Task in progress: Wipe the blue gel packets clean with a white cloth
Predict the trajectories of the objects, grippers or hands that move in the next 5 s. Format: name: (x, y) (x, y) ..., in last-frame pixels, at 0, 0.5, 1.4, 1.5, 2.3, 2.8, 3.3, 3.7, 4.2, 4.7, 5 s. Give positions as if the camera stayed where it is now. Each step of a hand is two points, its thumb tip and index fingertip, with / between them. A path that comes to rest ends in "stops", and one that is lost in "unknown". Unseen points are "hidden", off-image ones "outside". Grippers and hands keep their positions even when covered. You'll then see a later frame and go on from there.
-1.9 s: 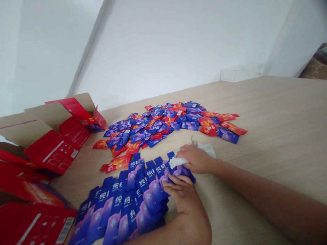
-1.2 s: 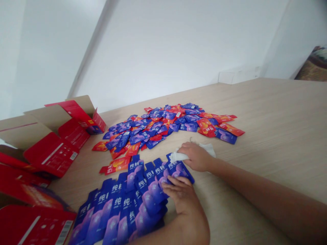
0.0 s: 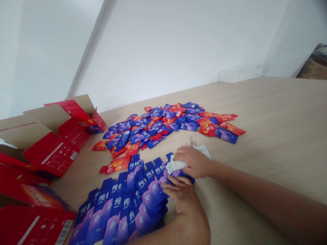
white cloth: (177, 165) (178, 167) (179, 160) (177, 162) (181, 160) (179, 161) (177, 165) (176, 171) (178, 163) stops
right hand: (182, 169)/(177, 164) (183, 171)/(177, 167) (184, 164)/(178, 159) (183, 167)/(177, 163) (186, 163)/(180, 160) (184, 166)/(180, 162) (182, 169)/(178, 165) (182, 172)/(178, 168) (182, 169)/(178, 164) (183, 167)/(179, 162) (183, 167)/(179, 162)

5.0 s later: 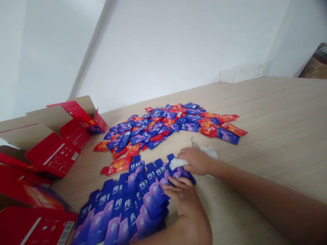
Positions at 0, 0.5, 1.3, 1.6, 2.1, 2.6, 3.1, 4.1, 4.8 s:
white cloth: (179, 163) (178, 164) (180, 161) (178, 165) (178, 166) (177, 169) (177, 172) (179, 168) (181, 160)
right hand: (184, 168)/(180, 163) (183, 169)/(179, 164) (184, 167)/(180, 162) (183, 169)/(180, 166) (184, 170)/(180, 166) (183, 171)/(179, 168) (184, 175)/(180, 172) (183, 171)/(180, 167) (186, 165)/(182, 161)

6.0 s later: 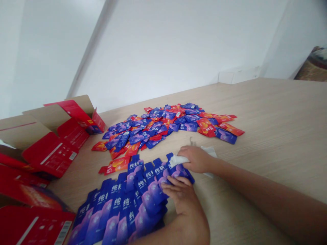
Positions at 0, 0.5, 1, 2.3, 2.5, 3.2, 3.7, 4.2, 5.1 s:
white cloth: (179, 160) (179, 159) (181, 156) (177, 167) (180, 156) (179, 161) stops

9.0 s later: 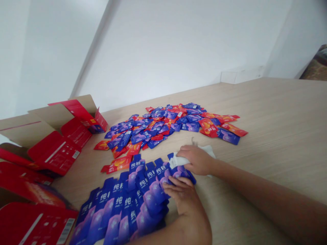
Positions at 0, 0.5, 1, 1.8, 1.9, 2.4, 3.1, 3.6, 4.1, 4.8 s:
white cloth: (180, 161) (180, 160) (180, 160) (178, 168) (180, 162) (179, 164) (180, 159) (180, 158) (180, 160) (179, 165)
right hand: (185, 167)/(178, 161) (185, 165)/(178, 159) (185, 165)/(179, 159) (184, 170)/(179, 168) (186, 165)/(179, 162) (185, 166)/(179, 163) (185, 163)/(180, 158) (185, 163)/(181, 158) (185, 165)/(180, 160) (183, 170)/(178, 165)

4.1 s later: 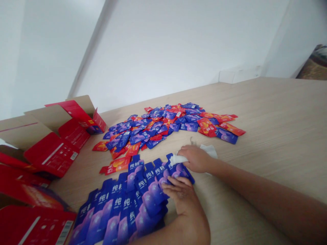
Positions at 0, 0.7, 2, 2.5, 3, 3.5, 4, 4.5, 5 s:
white cloth: (179, 159) (178, 165) (179, 162) (179, 165) (178, 166) (177, 168) (177, 170) (176, 171) (178, 166)
right hand: (184, 164)/(179, 159) (182, 169)/(177, 165) (185, 166)/(179, 162) (184, 168)/(179, 165) stops

